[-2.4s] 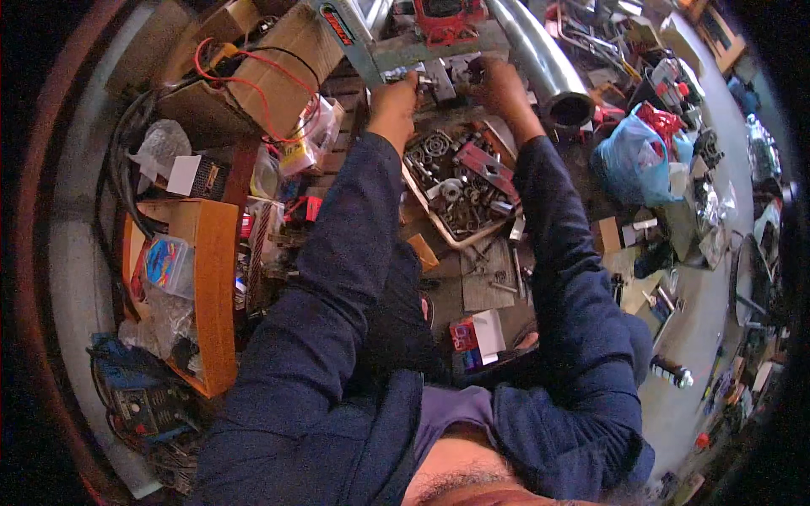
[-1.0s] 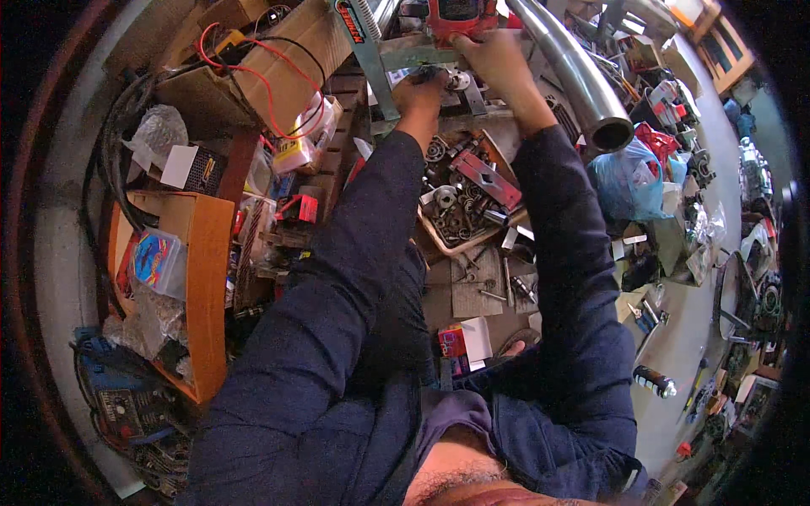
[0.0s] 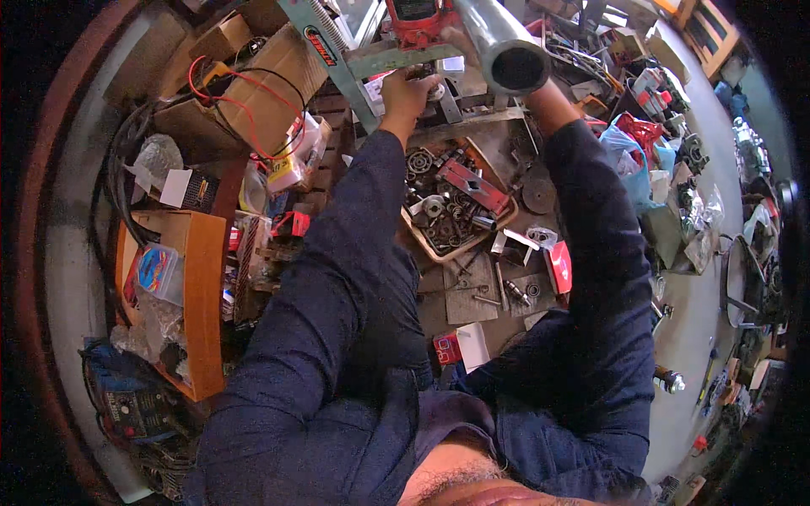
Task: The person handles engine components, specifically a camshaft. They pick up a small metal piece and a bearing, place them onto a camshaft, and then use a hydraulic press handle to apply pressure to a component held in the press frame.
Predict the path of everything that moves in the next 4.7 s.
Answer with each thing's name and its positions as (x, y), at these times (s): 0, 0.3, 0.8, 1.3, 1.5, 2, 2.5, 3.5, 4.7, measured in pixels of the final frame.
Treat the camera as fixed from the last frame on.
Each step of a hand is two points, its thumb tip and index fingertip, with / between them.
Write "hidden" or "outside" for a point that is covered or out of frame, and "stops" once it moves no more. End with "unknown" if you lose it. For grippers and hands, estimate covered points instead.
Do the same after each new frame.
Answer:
steel camshaft with bearing: (434, 86) (449, 82) (438, 86) (433, 82) (442, 85) (439, 84) (442, 78) (431, 81) (405, 82)
chrome tube press handle: (494, 32) (494, 32) (494, 32) (494, 32) (537, 38) (520, 27) (520, 20) (500, 52) (498, 94)
left hand: (439, 78)/(422, 69) (459, 74)/(443, 67) (442, 67)/(429, 67) (435, 72)/(422, 64) (448, 74)/(430, 69) (443, 73)/(425, 70) (454, 94)/(427, 65) (440, 92)/(422, 79) (362, 37)/(326, 40)
right hand: (448, 40)/(465, 31) (510, 47)/(510, 21) (504, 12)/(511, 27) outside/(549, 2) (541, 4)/outside (527, 23)/outside (553, 95)/(543, 22) (511, 148)/(523, 124) (476, 201)/(491, 178)

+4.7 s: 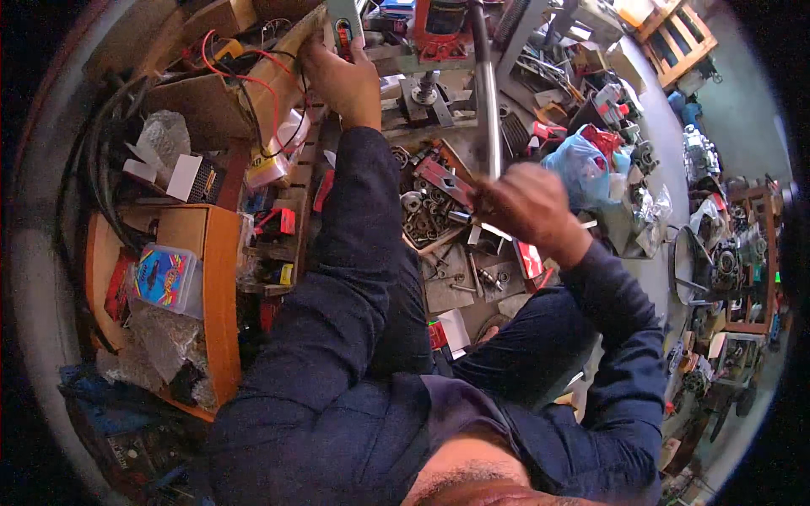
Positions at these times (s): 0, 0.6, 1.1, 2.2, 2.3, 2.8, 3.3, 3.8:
chrome tube press handle: (487, 108) (530, 69) (532, 52) (480, 93) (489, 97) (506, 76) (517, 36) outside
left hand: (358, 43)/(320, 41) (351, 40)/(333, 42) (339, 45)/(327, 49) (360, 38)/(334, 49) (365, 32)/(340, 43) (342, 44)/(326, 43) (339, 49)/(321, 53) (342, 52)/(327, 57)
right hand: (478, 200)/(491, 181) (521, 135)/(528, 111) (529, 105)/(543, 76) (485, 164)/(489, 147) (485, 177)/(481, 166) (507, 128)/(509, 116) (523, 76)/(524, 60) outside

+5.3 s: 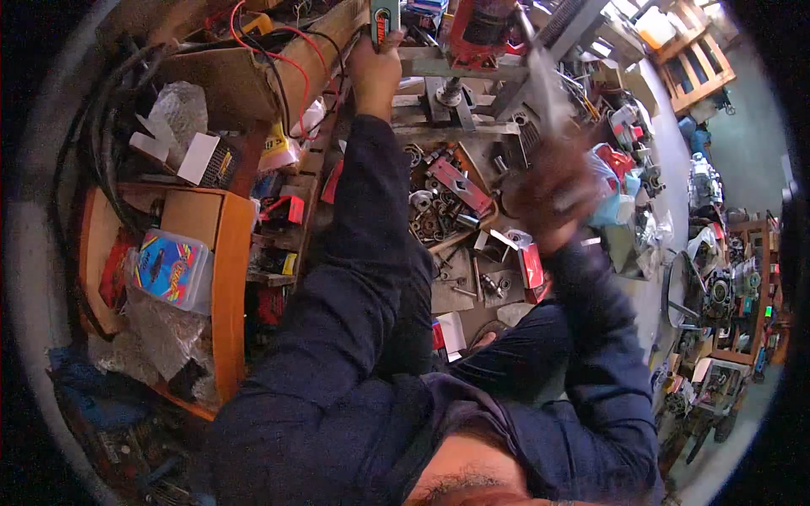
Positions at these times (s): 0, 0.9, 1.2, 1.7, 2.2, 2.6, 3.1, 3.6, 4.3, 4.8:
steel camshaft with bearing: (451, 91) (451, 91) (451, 91) (451, 91) (451, 91) (455, 90) (451, 84) (498, 165) (579, 242) (558, 253)
chrome tube press handle: (547, 91) (566, 71) (618, 26) (607, 66) (589, 117) stops
small clear plastic bag: (513, 312) (513, 312) (513, 312) (513, 312) (513, 312) (513, 312) (513, 312) (513, 312) (534, 304) (573, 283)
left hand: (399, 32)/(382, 38) (401, 36)/(383, 38) (395, 37)/(377, 37) (416, 35)/(397, 43) (383, 36)/(377, 47) (461, 92)/(446, 76) (458, 90)/(440, 76) (499, 142)/(500, 144) (574, 259)/(565, 241) (553, 275)/(553, 264)
right hand: (531, 142)/(542, 138) (538, 130)/(546, 134) (621, 53)/(623, 43) (596, 64)/(614, 58) (510, 87)/(552, 67) (465, 69)/(464, 64) (462, 79)/(479, 67) (569, 251)/(571, 259) (547, 298)/(549, 296) (588, 287)/(579, 274)

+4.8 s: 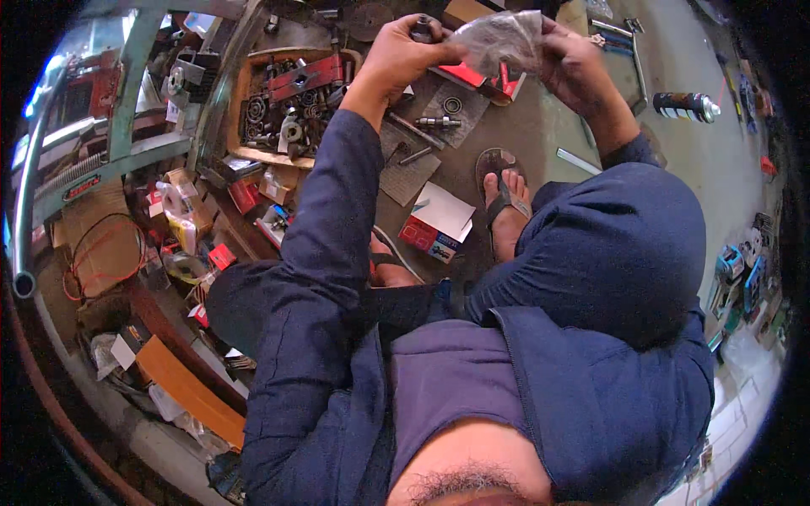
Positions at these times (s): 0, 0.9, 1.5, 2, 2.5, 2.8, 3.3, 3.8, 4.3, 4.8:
steel camshaft with bearing: (423, 30) (441, 29) (451, 33) (396, 2) outside (476, 38) (469, 22) outside hidden (74, 186)
small clear plastic bag: (497, 40) (509, 45) (469, 73) (441, 47) outside outside outside hidden hidden hidden
small curved metal piece: (521, 53) (523, 69) (482, 85) (467, 99) (489, 79) (502, 51) (493, 39) outside (131, 5) (178, 76)
left hand: (463, 55)/(449, 43) (476, 57)/(459, 42) (480, 48)/(467, 39) (425, 20)/(406, 12) (355, 6)/(342, 10) (497, 66)/(483, 43) (485, 38)/(472, 31) outside outside (194, 67)/(152, 57)
right hand: (537, 25)/(510, 19) (542, 60)/(504, 47) (482, 65)/(444, 57) (471, 65)/(443, 68) (513, 39)/(459, 42) (541, 19)/(481, 11) (511, 10)/outside outside unknown

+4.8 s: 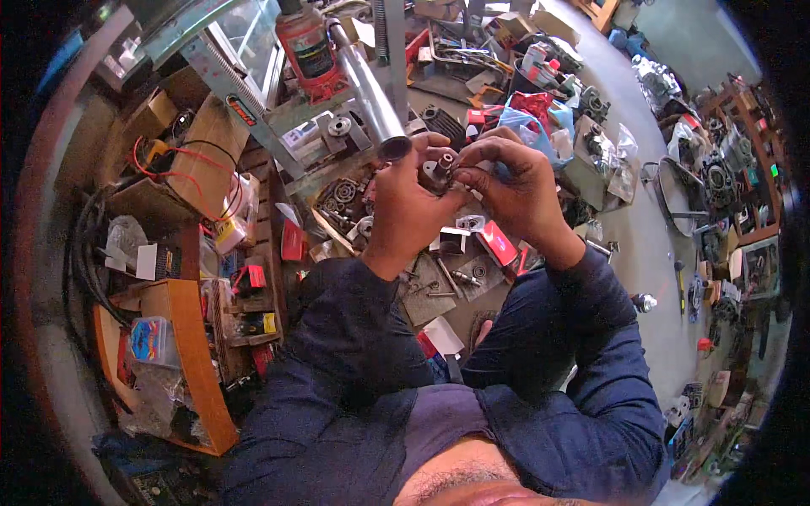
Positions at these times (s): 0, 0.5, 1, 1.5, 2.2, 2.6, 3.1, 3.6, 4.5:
steel camshaft with bearing: (438, 172) (428, 167) (412, 154) (422, 159) (433, 162) (432, 167) (435, 153) (434, 160) (427, 167)
small curved metal piece: (461, 177) (453, 172) (461, 156) (462, 147) (476, 148) (469, 159) (469, 151) (460, 152) (461, 160)
left hand: (463, 179)/(441, 144) (456, 177)/(437, 142) (449, 165)/(438, 148) (445, 159)/(425, 142) (459, 186)/(431, 152) (458, 194)/(427, 145) (418, 148)/(429, 138) (407, 140)/(435, 146) (451, 177)/(432, 152)
right hand: (462, 177)/(462, 162) (463, 170)/(452, 159) (477, 168)/(462, 143) (480, 148)/(455, 136) (479, 166)/(469, 131) (469, 176)/(461, 142) (473, 168)/(467, 139) (470, 176)/(461, 153) (471, 181)/(471, 117)

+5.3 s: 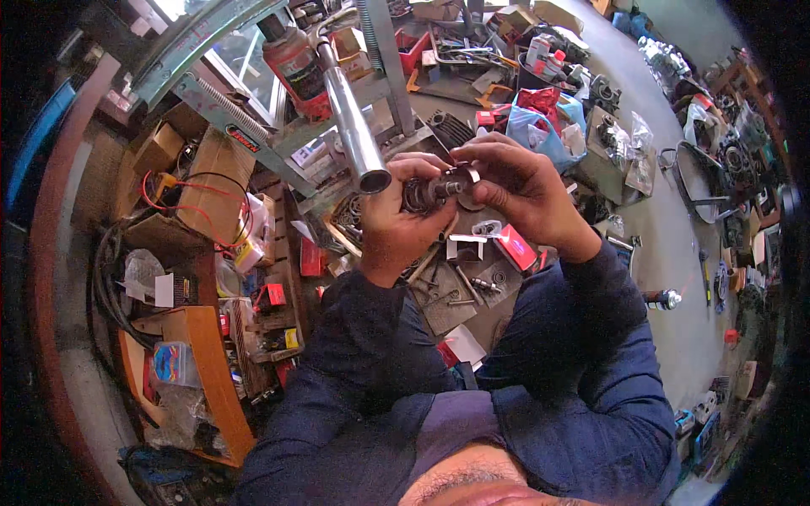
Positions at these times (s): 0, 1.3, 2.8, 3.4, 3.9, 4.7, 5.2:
steel camshaft with bearing: (430, 192) (417, 180) (441, 193) (444, 191) (447, 188) (447, 200) (442, 198)
small curved metal piece: (467, 173) (449, 172) (455, 178) (465, 183) (458, 177) (486, 165) (480, 156)
left hand: (452, 189)/(431, 171) (446, 182)/(427, 148) (461, 218)/(431, 170) (467, 214)/(444, 164) (457, 199)/(444, 165) (437, 185)/(453, 172) (426, 184)/(439, 174)
right hand: (471, 194)/(455, 155) (461, 181)/(449, 169) (472, 183)/(466, 168) (475, 182)/(468, 168) (470, 182)/(463, 168) (471, 182)/(465, 151) (485, 173)/(486, 140)

